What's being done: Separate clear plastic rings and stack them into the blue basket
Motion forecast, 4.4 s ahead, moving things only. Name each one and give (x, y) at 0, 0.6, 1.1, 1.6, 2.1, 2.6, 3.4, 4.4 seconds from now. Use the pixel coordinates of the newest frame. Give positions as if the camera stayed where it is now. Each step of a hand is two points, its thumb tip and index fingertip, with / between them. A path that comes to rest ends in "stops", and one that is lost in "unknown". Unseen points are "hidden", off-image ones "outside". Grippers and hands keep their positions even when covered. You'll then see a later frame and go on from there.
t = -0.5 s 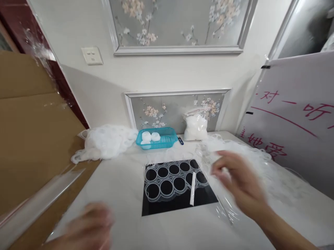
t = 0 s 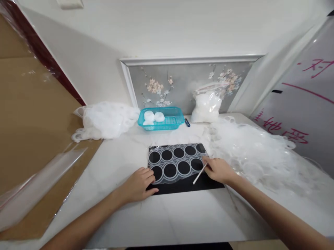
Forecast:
flat white cutting tool: (200, 173) (217, 190) (179, 160) (172, 160) (172, 161) (177, 195) (191, 147) (189, 168)
sheet of clear plastic rings: (176, 161) (181, 167) stops
left hand: (158, 189)/(153, 186) (154, 196)/(148, 198) (160, 194)/(154, 195) (163, 198)/(161, 182) (163, 198)/(161, 183) (160, 203)/(161, 186) (167, 189)/(165, 172) (170, 202)/(170, 181)
right hand: (207, 166)/(206, 167) (213, 177)/(220, 182) (163, 161)/(165, 168) (157, 171)/(159, 174) (157, 170)/(158, 173) (161, 182)/(158, 182) (173, 146)/(176, 150) (171, 170)/(172, 174)

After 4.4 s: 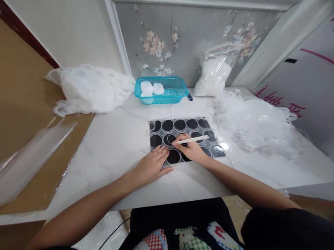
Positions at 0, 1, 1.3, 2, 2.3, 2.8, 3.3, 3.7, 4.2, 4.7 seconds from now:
flat white cutting tool: (192, 140) (210, 114) (208, 142) (202, 141) (202, 142) (203, 143) (237, 114) (221, 139) (223, 139) (210, 148)
left hand: (173, 171)/(171, 153) (172, 175)/(170, 153) (177, 170)/(178, 147) (183, 171)/(186, 153) (184, 173)/(191, 157) (183, 168)/(182, 152) (185, 175)/(183, 153) (200, 166)/(194, 147) (198, 165)/(193, 147) (196, 170)/(194, 147)
right hand: (173, 142)/(174, 147) (196, 109)/(196, 115) (191, 139)/(190, 142) (185, 141)/(185, 145) (186, 142)/(184, 145) (187, 142)/(184, 144) (206, 117)/(205, 121) (203, 138)/(202, 142) (203, 138)/(202, 141) (209, 134)/(206, 136)

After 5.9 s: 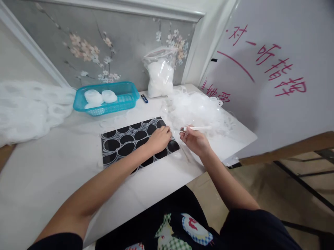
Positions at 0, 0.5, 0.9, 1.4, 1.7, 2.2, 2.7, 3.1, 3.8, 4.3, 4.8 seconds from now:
flat white cutting tool: (197, 128) (185, 127) (182, 128) (180, 130) (178, 152) (182, 120) (178, 126) (173, 126) (169, 107) (166, 104) (127, 142)
sheet of clear plastic rings: (137, 140) (138, 141) (137, 141) (137, 141) (137, 141) (140, 147) (138, 150) (138, 148) (136, 139) (134, 138) (132, 137)
left hand: (171, 138)/(170, 137) (169, 136)/(170, 133) (163, 152)/(165, 144) (164, 152)/(165, 144) (164, 153)/(167, 145) (129, 136)/(131, 133) (111, 159)/(112, 152) (104, 151)/(96, 153) (102, 136)/(101, 124) (105, 144)/(104, 138) (113, 178)/(112, 174)
right hand: (187, 127)/(188, 129) (187, 124)/(185, 128) (168, 135)/(168, 138) (168, 135)/(168, 138) (170, 140)/(172, 137) (182, 117)/(183, 119) (171, 133)/(169, 133) (163, 135)/(162, 136) (154, 111)/(154, 112) (155, 104)/(154, 105) (110, 158)/(111, 158)

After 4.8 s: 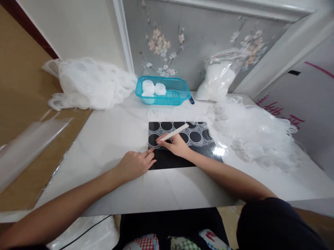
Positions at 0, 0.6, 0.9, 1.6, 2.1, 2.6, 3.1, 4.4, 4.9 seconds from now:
flat white cutting tool: (174, 133) (173, 138) (173, 163) (187, 125) (179, 128) (172, 135) (177, 133) (186, 132) (186, 137)
left hand: (153, 160)/(151, 156) (154, 162)/(152, 156) (154, 163)/(153, 155) (156, 144)/(154, 139) (153, 129)/(152, 130) (142, 116)/(146, 122) (136, 112)/(144, 116) (162, 154)/(167, 151) (163, 156)/(169, 153)
right hand: (157, 142)/(156, 142) (158, 144)/(156, 145) (159, 151)/(154, 149) (174, 127)/(173, 128) (163, 133)/(161, 134) (158, 144)/(156, 144) (160, 142)/(159, 142) (169, 139)/(169, 142) (169, 142)/(167, 143)

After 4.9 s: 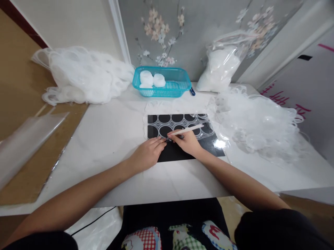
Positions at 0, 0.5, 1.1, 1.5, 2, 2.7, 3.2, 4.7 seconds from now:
flat white cutting tool: (186, 130) (212, 100) (205, 126) (202, 129) (196, 129) (198, 140) (218, 112) (201, 127)
left hand: (163, 149)/(169, 146) (163, 149)/(168, 144) (180, 149)/(179, 141) (181, 151)/(179, 142) (181, 153)/(178, 142) (180, 152)/(179, 142) (178, 151)/(177, 145) (184, 154)/(182, 143)
right hand: (169, 135)/(167, 136) (179, 107)/(178, 109) (187, 126)/(184, 127) (185, 131)/(181, 132) (182, 132)/(180, 133) (182, 139)/(177, 139) (200, 108)/(198, 112) (186, 131)/(184, 133)

